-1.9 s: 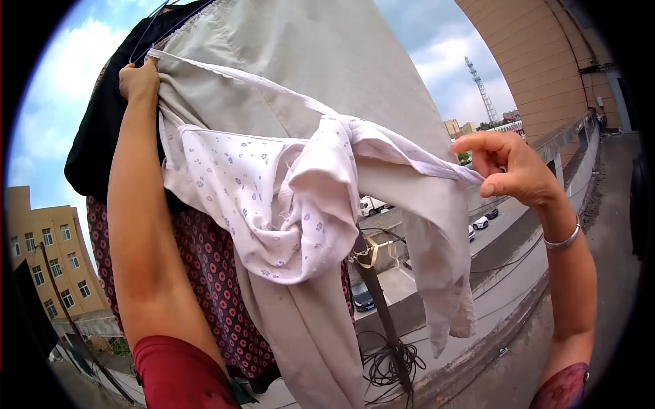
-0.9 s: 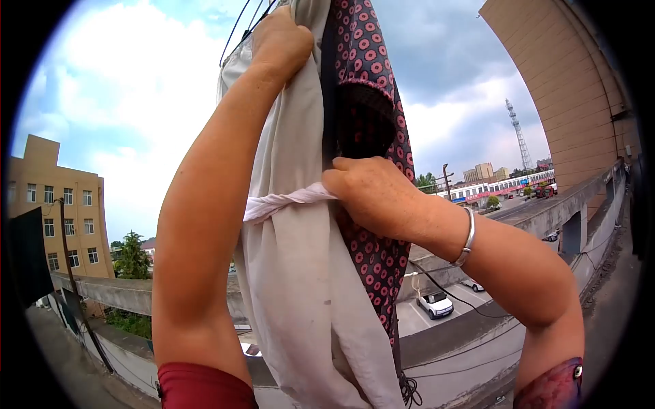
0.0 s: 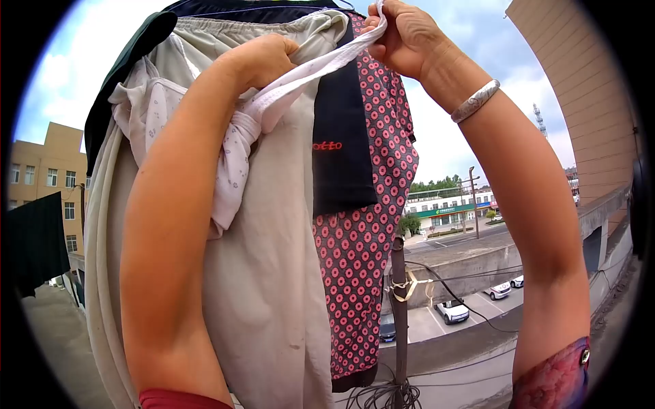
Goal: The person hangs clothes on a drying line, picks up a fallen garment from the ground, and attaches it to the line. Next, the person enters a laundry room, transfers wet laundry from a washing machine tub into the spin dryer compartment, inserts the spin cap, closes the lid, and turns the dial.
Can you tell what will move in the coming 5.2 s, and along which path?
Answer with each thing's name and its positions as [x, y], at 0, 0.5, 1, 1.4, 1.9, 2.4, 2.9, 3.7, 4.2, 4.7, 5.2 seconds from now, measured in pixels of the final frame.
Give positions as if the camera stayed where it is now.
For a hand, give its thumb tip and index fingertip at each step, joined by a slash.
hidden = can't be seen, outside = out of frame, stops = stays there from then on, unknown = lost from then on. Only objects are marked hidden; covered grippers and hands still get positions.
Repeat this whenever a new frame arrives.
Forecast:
white floral camisole: [225, 148] [217, 159] [227, 164] [207, 173] [171, 131] [225, 152] hidden hidden hidden hidden hidden
beige trousers: [261, 240] [234, 247] [233, 253] [205, 280] [222, 252] [268, 255] hidden hidden hidden hidden hidden
left hand: [301, 74]/[301, 76] [290, 72]/[287, 70] [268, 81]/[270, 80] [235, 78]/[235, 78] [263, 85]/[259, 71] [303, 366]/[301, 353] outside unknown
right hand: [385, 3]/[371, 11] [377, 18]/[369, 16] [328, 0]/outside outside [271, 86]/[266, 71] [374, 400]/[366, 394] unknown

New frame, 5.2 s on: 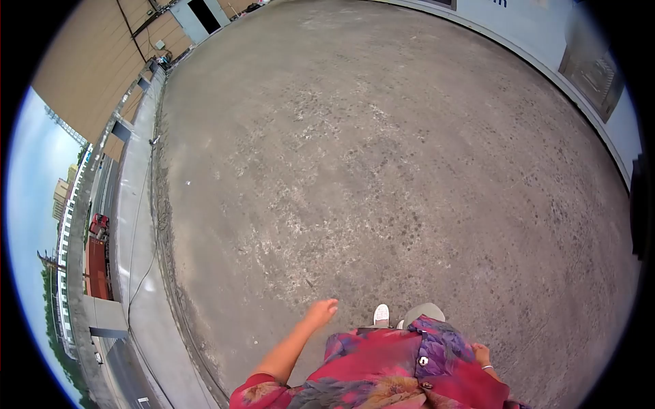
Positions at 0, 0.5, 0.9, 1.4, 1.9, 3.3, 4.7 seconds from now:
left hand: [336, 309]/[336, 301] [354, 227]/[353, 226] [363, 142]/[361, 145] [396, 48]/[397, 49] [391, 47]/[389, 50] outside outside
right hand: [470, 347]/[468, 346] [473, 185]/[471, 187] [453, 108]/[451, 110] [469, 103]/[471, 108] [444, 31]/[444, 33] [456, 23]/[456, 24] outside

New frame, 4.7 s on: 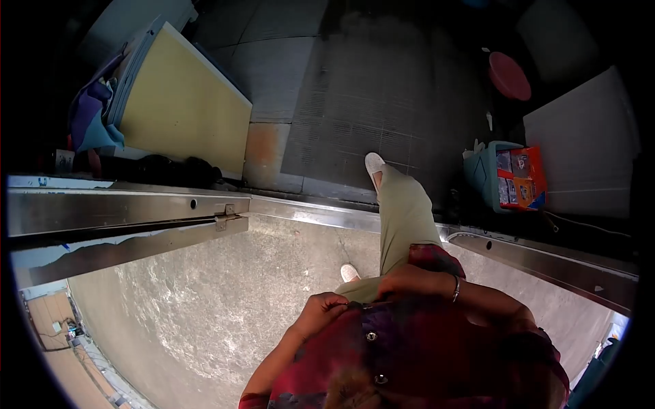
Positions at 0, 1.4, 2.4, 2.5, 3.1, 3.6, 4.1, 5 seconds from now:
left hand: [344, 307]/[347, 303] outside outside outside unknown
right hand: [384, 302]/[380, 302] outside outside outside outside unknown

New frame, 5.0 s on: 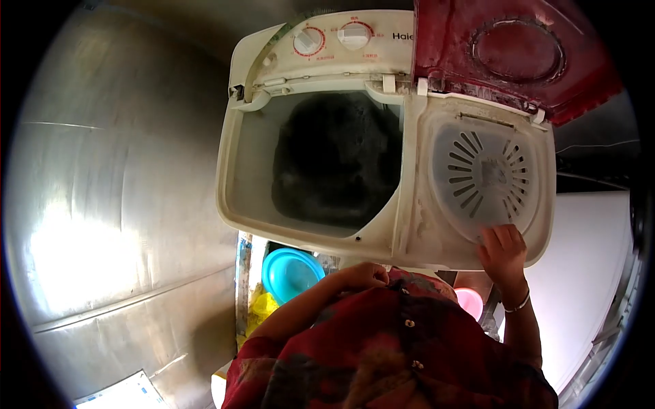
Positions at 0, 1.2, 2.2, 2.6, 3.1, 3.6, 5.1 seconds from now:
wet dark green cloth: [336, 158] [336, 158] [342, 161] [349, 168] [343, 153] [324, 186] [433, 129]
translucent slotted spin dryer lid: [484, 177] [484, 177] [484, 177] [484, 177] [484, 177] [481, 177] [495, 100]
left hand: [383, 286]/[384, 285] [358, 28]/[346, 39] [331, 203]/[345, 194] [347, 208]/[355, 198] [358, 182]/[348, 184] [280, 213]/[300, 203] [337, 118]/[364, 94]
right hand: [487, 246]/[485, 230] [496, 237]/[504, 221] [483, 241]/[501, 220] [482, 238]/[501, 219] [484, 245]/[502, 220] [487, 244]/[498, 229] [487, 167]/[466, 141]

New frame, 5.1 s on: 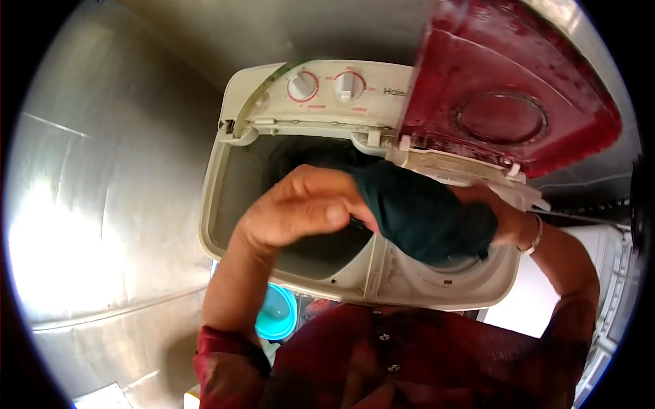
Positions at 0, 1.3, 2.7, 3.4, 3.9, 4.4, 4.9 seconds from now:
wet dark green cloth: [409, 210] [387, 218] [354, 218] [369, 206] [351, 206] [371, 211] [341, 200]
translucent slotted spin dryer lid: [471, 172] [480, 200] [475, 225] [482, 187] stops
left hand: [331, 209]/[354, 176] [455, 252]/[459, 240] [294, 234]/[296, 210] [427, 215]/[421, 212] [304, 199]/[311, 176] [344, 203]/[348, 185] [272, 223]/[286, 195]
right hand: [452, 239]/[437, 214] [499, 239]/[492, 222] [462, 274]/[466, 263] [432, 203]/[432, 183] [404, 194]/[408, 183] [408, 194]/[415, 185] [425, 195]/[423, 185]

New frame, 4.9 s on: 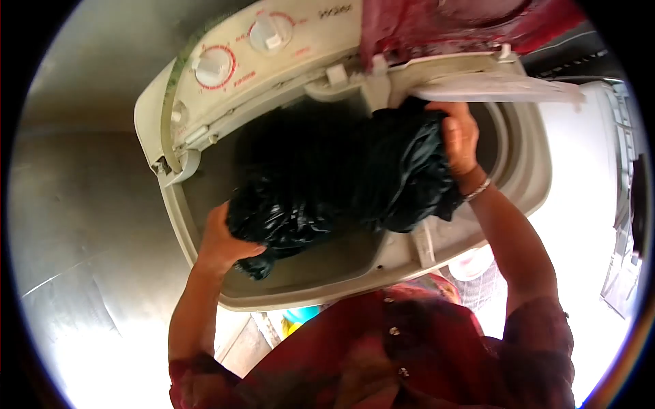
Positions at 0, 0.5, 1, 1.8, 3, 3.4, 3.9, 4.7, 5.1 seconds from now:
wet dark green cloth: [348, 184] [492, 181] [453, 167] [394, 174] [420, 187] [381, 196] [390, 189] [518, 234] [454, 171]
translucent slotted spin dryer lid: [496, 90] [516, 74] [497, 112] [497, 112] [497, 112] [497, 112] [497, 112] [498, 55] [489, 58]
left hand: [273, 252]/[269, 208] [473, 270]/[494, 217] [526, 160]/[516, 146] [343, 187]/[340, 156] [496, 162]/[494, 141] [293, 204]/[293, 174] [343, 187]/[343, 171] [508, 203]/[519, 177] [502, 116]/[503, 104]
right hand: [445, 119]/[431, 107] [534, 99]/[507, 82] [544, 165]/[532, 134] [437, 185]/[434, 138] [499, 148]/[476, 130] [437, 148]/[443, 122] [451, 148]/[449, 134] [536, 70]/[493, 71] [532, 145]/[527, 118]

